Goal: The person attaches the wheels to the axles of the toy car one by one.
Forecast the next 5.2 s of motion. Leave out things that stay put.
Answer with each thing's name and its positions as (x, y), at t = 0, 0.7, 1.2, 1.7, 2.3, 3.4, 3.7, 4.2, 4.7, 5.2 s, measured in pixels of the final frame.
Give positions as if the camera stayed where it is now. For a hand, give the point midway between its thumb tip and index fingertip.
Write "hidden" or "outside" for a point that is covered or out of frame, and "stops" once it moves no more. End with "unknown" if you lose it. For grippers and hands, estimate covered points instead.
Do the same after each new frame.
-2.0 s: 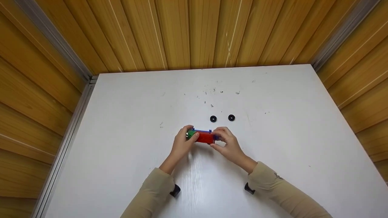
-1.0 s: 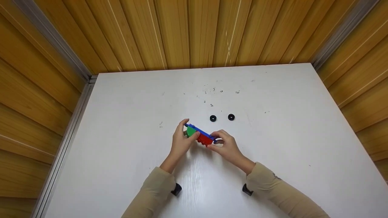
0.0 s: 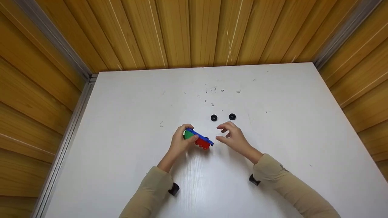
black toy wheel: (232, 116) (232, 116) (232, 116) (232, 116) (233, 116) (233, 116) (229, 118) (223, 123) (215, 129) (211, 135)
right hand: (220, 135) (233, 119) (235, 116) (235, 118) (235, 119) (235, 119) (231, 121) (224, 126) (217, 132) (213, 138)

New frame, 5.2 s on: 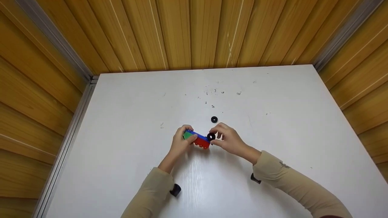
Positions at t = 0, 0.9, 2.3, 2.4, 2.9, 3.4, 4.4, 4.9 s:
left hand: (198, 134) (198, 135) (199, 135) (199, 135) (198, 134) (198, 134) (199, 129) (195, 126)

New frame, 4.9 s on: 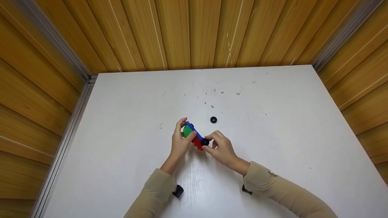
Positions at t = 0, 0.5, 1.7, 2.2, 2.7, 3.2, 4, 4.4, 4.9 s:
black toy wheel: (205, 142) (201, 146) (192, 146) (193, 146) stops
right hand: (207, 145) (203, 149) (213, 125) (216, 121) (217, 121) (216, 121) (218, 122) (219, 119) (210, 118)

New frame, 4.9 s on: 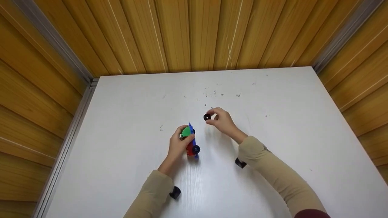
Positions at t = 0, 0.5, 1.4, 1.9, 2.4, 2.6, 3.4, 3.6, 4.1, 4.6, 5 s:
black toy wheel: (207, 117) (201, 122) (196, 129) (196, 130) (197, 131) (197, 131) stops
left hand: (194, 132) (195, 131) (197, 131) (197, 133) (198, 135) stops
right hand: (210, 120) (203, 125) (198, 132) (198, 132) (199, 133) (200, 134) (201, 136) stops

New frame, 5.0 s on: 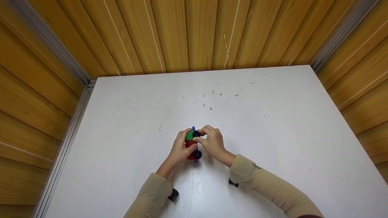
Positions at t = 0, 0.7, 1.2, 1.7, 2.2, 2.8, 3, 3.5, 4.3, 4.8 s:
red, green and blue toy block car: (192, 145) (191, 145) (189, 142) (190, 140) (192, 141) (196, 139) (195, 139) (197, 138) (198, 137) (201, 135)
black toy wheel: (198, 154) (197, 154) (196, 148) (198, 145) (201, 144) (204, 146) (205, 145) (210, 142) (210, 134) (211, 131)
black toy wheel: (196, 134) (194, 134) (189, 131) (189, 129) (191, 129) (195, 127) (195, 127) (195, 125) (191, 128) (194, 128)
right hand: (199, 138) (201, 138) (203, 145) (200, 156) (199, 154) (203, 149) (203, 149) (208, 147) (209, 143) (214, 139)

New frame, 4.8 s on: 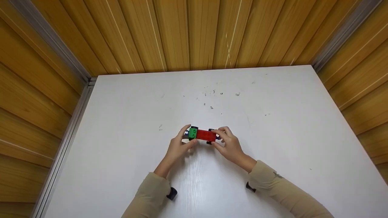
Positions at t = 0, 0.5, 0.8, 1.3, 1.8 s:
red, green and blue toy block car: (202, 134) (204, 134) (205, 130) (207, 120) (209, 116)
black toy wheel: (212, 130) (213, 129) (213, 125) (215, 116) hidden
left hand: (197, 134) (198, 137) (199, 133) (200, 122) (202, 118)
right hand: (215, 139) (218, 135) (218, 131) (219, 121) (221, 117)

